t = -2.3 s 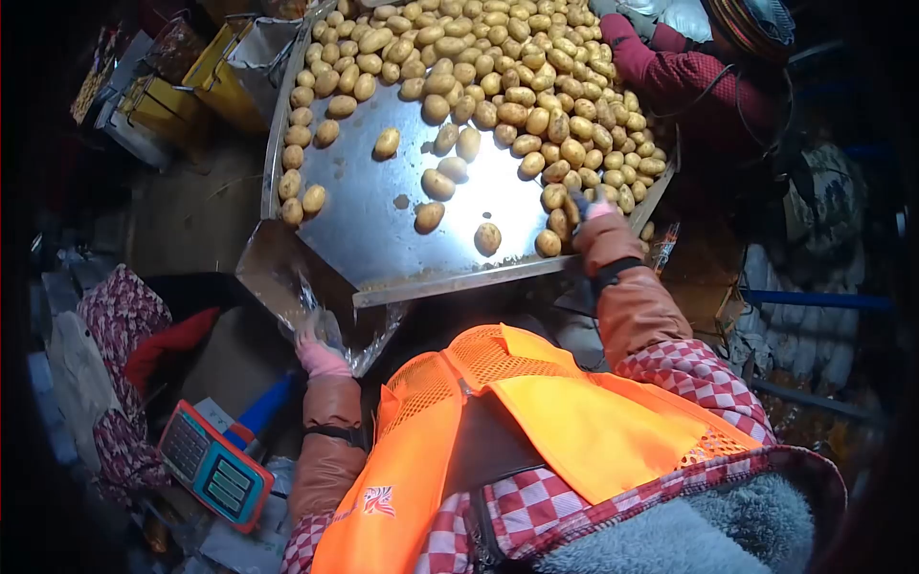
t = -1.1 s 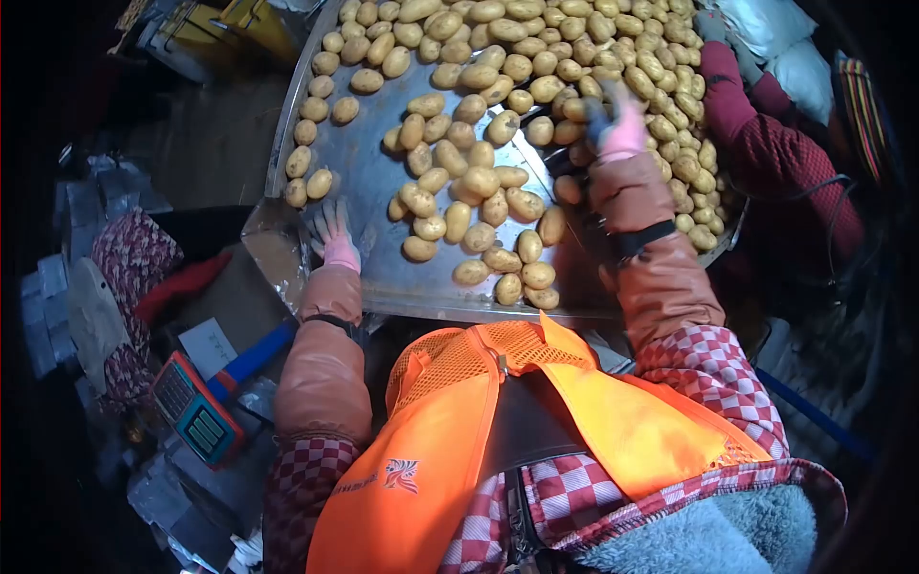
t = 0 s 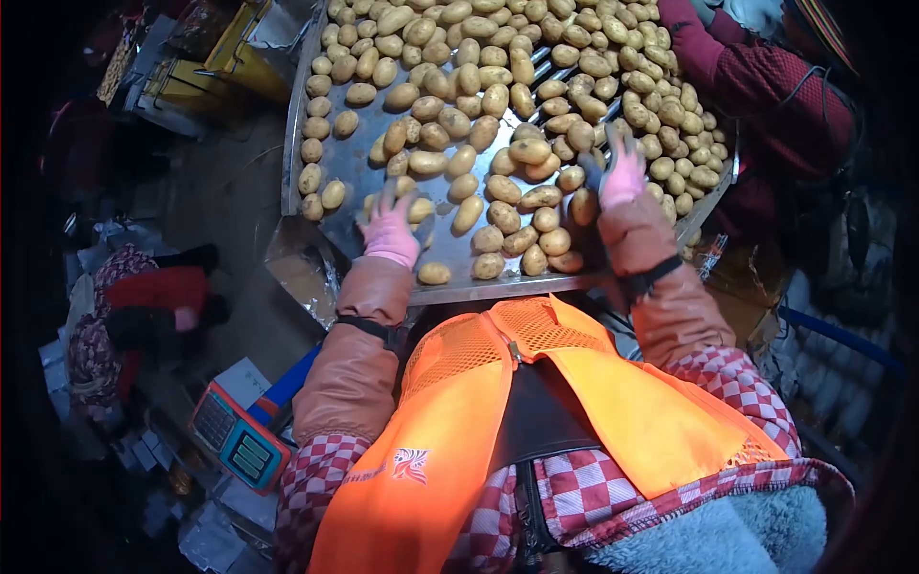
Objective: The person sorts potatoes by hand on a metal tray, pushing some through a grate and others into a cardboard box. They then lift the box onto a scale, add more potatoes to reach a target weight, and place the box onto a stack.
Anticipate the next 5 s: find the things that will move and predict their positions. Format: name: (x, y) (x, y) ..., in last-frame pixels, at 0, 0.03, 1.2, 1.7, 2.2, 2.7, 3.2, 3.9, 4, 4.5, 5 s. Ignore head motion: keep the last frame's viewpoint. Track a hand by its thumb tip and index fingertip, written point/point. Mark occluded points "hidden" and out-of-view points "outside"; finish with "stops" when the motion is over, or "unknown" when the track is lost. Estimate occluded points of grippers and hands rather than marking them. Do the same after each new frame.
handful of yellow potatoes: hidden hidden (604, 129) (595, 150) (584, 173) (715, 255) hidden hidden hidden hidden hidden
pair of yellow potatoes: hidden hidden hidden hidden hidden hidden hidden hidden (536, 111) (632, 170) (702, 228)
left hand: (422, 224)/(420, 190) (419, 221)/(417, 187) (413, 158)/(418, 117) (445, 143)/(449, 116) (495, 123)/(491, 104) (482, 161)/(480, 141) (444, 193)/(439, 157) (374, 260)/(370, 234) (368, 226)/(365, 194) (370, 215)/(363, 198) (449, 244)/(462, 215)
right hand: (575, 158)/(597, 126) (571, 172)/(594, 139) (600, 116)/(586, 108) (507, 85)/(517, 75) (592, 163)/(562, 161) (730, 254)/(721, 245) (631, 171)/(648, 148) (510, 108)/(503, 96) (529, 104)/(520, 95) (488, 173)/(480, 146) (709, 220)/(697, 211)

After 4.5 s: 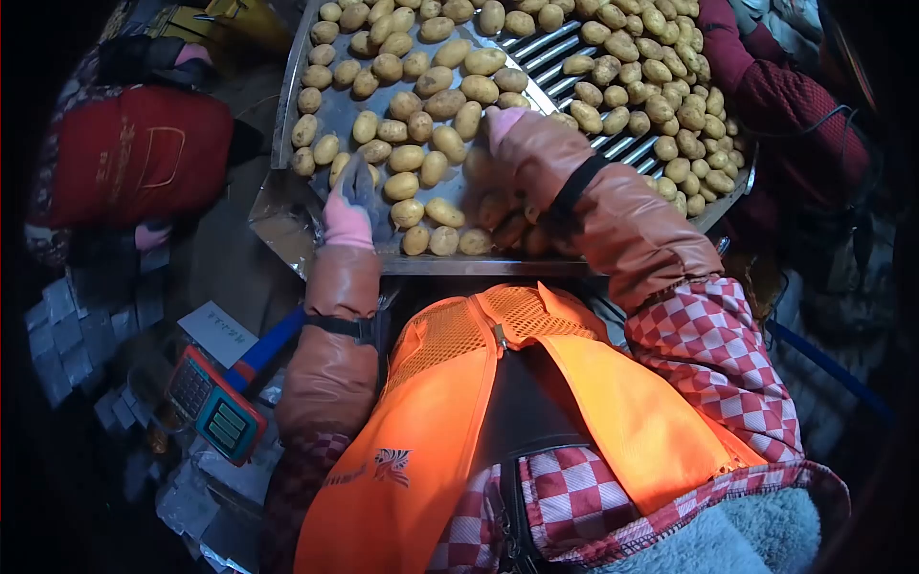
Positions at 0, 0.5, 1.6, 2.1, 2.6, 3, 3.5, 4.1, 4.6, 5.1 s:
pair of yellow potatoes: (653, 164) (712, 235) hidden hidden hidden hidden hidden hidden hidden hidden
yellow potato: hidden hidden hidden hidden (562, 213) (552, 188) (584, 194) (722, 273) hidden hidden
left hand: (367, 176)/(360, 156) (450, 215)/(467, 186) (432, 109)/(442, 72) (421, 188)/(411, 168) (399, 205)/(395, 177) (414, 128)/(406, 117) (533, 170)/(506, 156) (416, 192)/(412, 159) (475, 208)/(468, 171) (411, 186)/(408, 155)
right hand: (500, 143)/(495, 113) (721, 228)/(709, 217) (587, 153)/(589, 131) (536, 252)/(556, 220) (577, 201)/(553, 184) (584, 169)/(543, 168) (615, 180)/(582, 169) (730, 263)/(716, 250) (603, 150)/(605, 133) (474, 141)/(479, 94)

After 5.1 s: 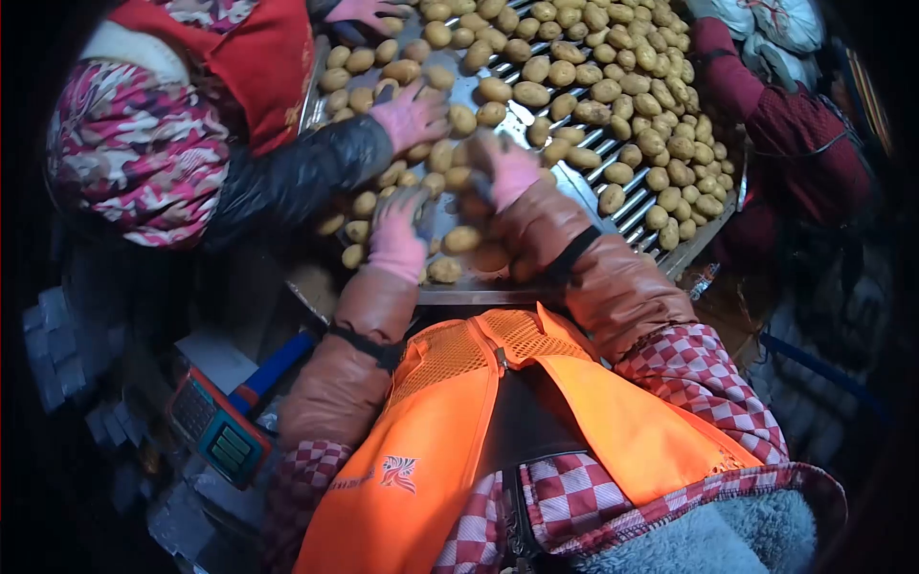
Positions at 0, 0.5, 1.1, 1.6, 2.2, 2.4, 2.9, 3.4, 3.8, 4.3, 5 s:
left hand: (422, 219)/(419, 189) (399, 235)/(391, 210) (451, 247)/(445, 209) (404, 171)/(401, 146) (429, 235)/(432, 204) (479, 254)/(499, 227) (415, 259)/(421, 220) (452, 221)/(459, 194) (381, 233)/(377, 218) (418, 185)/(409, 163) (490, 134)/(486, 119)
right hand: (481, 177)/(486, 132) (583, 192)/(591, 171) (497, 209)/(505, 173) (711, 260)/(705, 253) (591, 220)/(598, 200) (508, 223)/(527, 181) (502, 106)/(521, 80) (480, 170)/(476, 158) (442, 149)/(438, 123) (538, 174)/(512, 187) (711, 265)/(719, 261)

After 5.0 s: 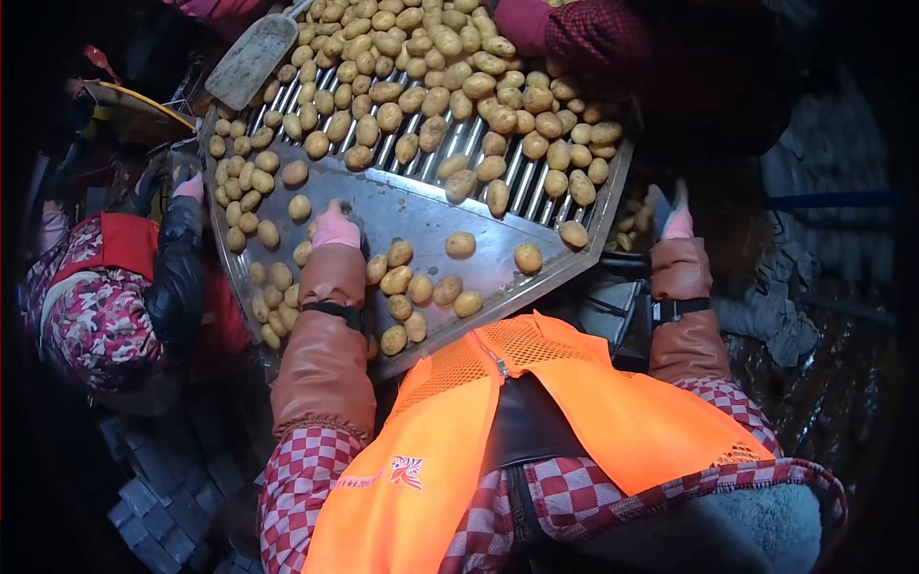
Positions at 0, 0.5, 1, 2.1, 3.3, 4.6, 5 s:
open cardboard box: (285, 383) (285, 383) (285, 383) (285, 383) (285, 383) (304, 410) (300, 402)
left hand: (355, 211)/(348, 200) (379, 277)/(364, 251) (382, 321)/(353, 296) (343, 271)/(329, 236) (379, 291)/(351, 266) (282, 454)/(312, 431) (296, 396)/(263, 389)
right hand: (646, 188)/(656, 177) (611, 172)/(619, 154) (495, 138)/(504, 115) (419, 261)/(413, 248) (533, 187)/(529, 173) (446, 221)/(440, 209) (458, 218)/(454, 206)

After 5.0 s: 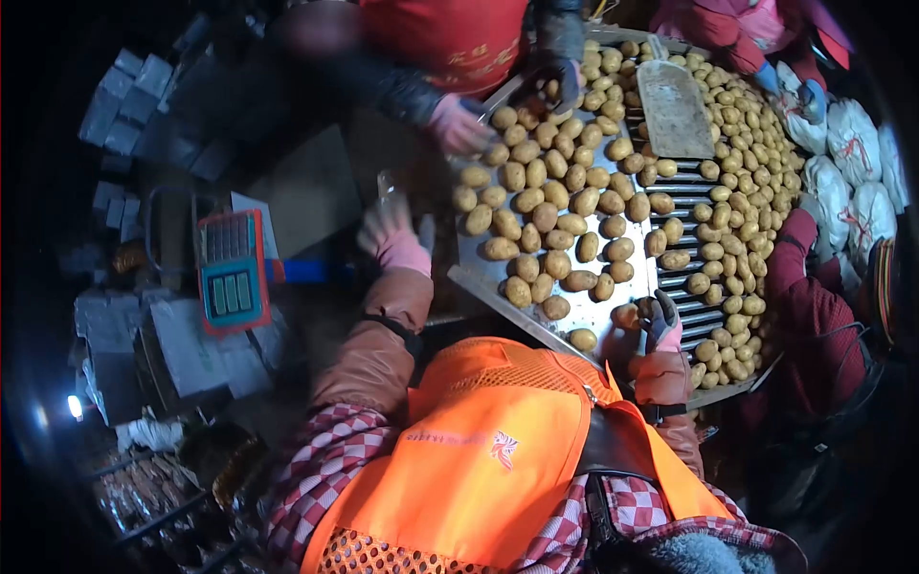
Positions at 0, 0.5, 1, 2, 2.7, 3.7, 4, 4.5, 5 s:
left hand: (432, 231)/(423, 195) (436, 259)/(430, 268) (540, 251)/(544, 244) unknown
right hand: (652, 303)/(655, 293) (663, 311)/(664, 303) (661, 307)/(664, 299) (656, 276)/(657, 266) (632, 295)/(632, 282) (586, 280)/(563, 255) (625, 294)/(609, 275) (626, 308)/(615, 290) (675, 332)/(667, 319)

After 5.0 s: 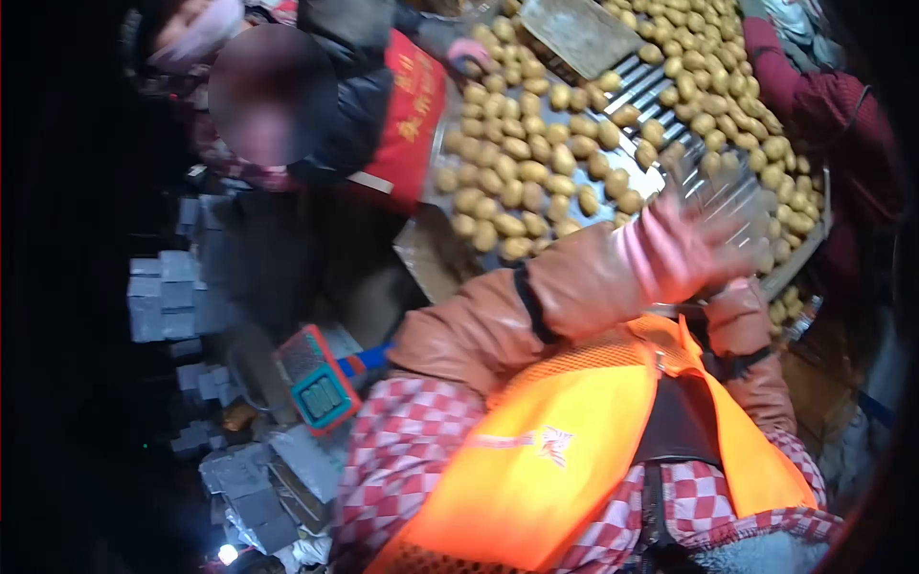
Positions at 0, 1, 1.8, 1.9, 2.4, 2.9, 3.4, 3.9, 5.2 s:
left hand: (634, 197)/(631, 156) (587, 237)/(567, 195) (576, 209)/(563, 176) (579, 209)/(566, 175) (588, 258)/(572, 219) (581, 248)/(572, 213) (588, 263)/(583, 221) (522, 236)/(526, 209) (615, 238)/(613, 201)
right hand: (705, 232)/(693, 224) (635, 146)/(642, 116) unknown

